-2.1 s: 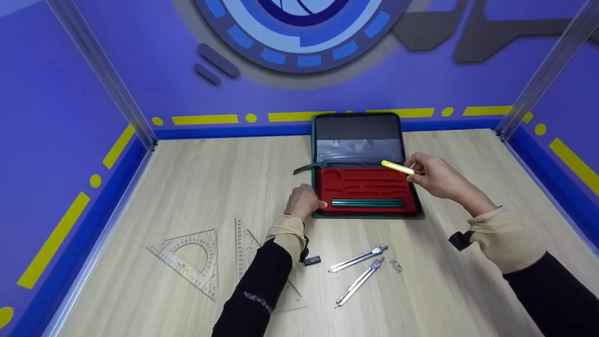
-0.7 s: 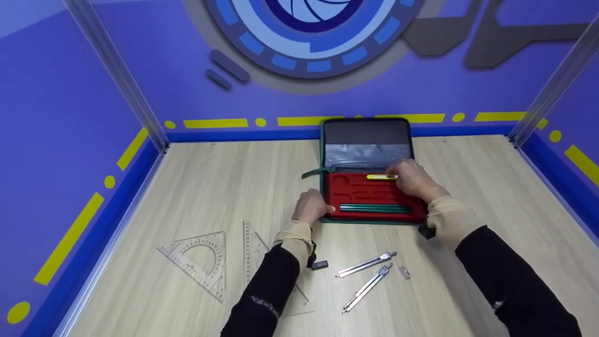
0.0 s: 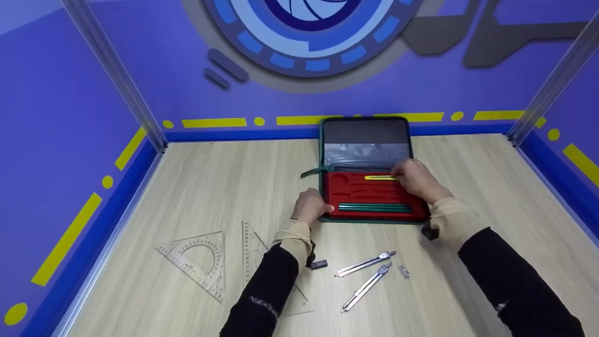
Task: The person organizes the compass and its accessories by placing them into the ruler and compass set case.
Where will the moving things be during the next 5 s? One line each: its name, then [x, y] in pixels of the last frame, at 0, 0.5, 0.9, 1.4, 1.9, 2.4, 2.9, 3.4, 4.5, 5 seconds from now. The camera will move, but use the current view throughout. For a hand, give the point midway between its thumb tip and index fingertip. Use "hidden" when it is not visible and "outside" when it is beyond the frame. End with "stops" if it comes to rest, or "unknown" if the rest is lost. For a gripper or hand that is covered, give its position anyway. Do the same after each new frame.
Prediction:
small metal pencil sharpener: [403, 271] [403, 271] [403, 271] [403, 271] [403, 271] [403, 271] [403, 271] hidden [412, 238] [402, 203]
right hand: [398, 180] [398, 180] [397, 180] [401, 180] [404, 181] [412, 183] [403, 224] [400, 271] [406, 246] [396, 210]

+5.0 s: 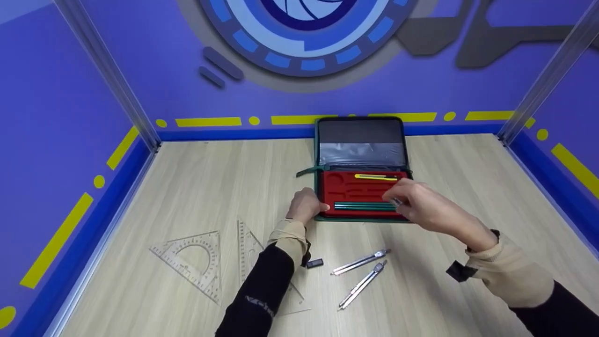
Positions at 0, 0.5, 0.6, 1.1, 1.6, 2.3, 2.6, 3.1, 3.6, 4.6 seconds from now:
small metal pencil sharpener: [397, 201] [393, 180] [390, 178] [374, 176] hidden hidden hidden hidden [351, 177] [351, 177]
right hand: [392, 208] [390, 189] [387, 187] [376, 179] [360, 178] [351, 179] [351, 179] [352, 180] [365, 179] [374, 242]

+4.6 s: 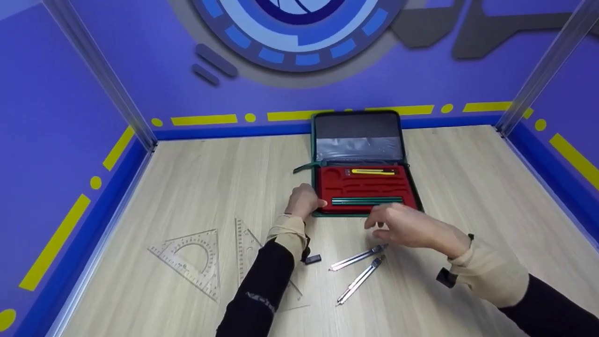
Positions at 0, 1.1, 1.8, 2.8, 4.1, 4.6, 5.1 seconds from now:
silver divider compass: [358, 257] [351, 261] [351, 254] [376, 171] [364, 178] stops
right hand: [371, 237] [363, 260] [370, 256] [395, 178] [377, 182] [375, 181] [381, 181]

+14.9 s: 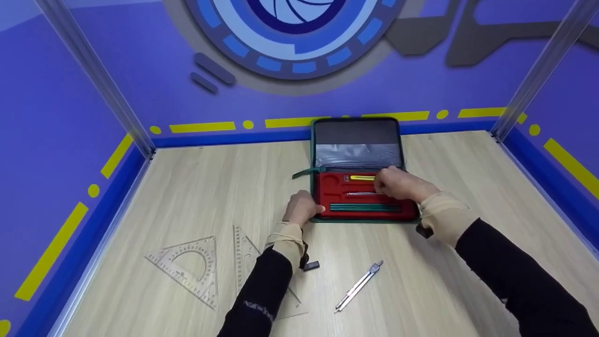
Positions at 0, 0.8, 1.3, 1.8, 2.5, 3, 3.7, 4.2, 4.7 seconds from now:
silver drawing compass: [359, 286] [359, 286] [359, 286] [357, 288] [354, 295] [359, 265] [370, 218] [375, 188] [373, 177]
right hand: [383, 197] [384, 195] [367, 221] [364, 288] [368, 292] [369, 272] [377, 229] [384, 197] [383, 181]

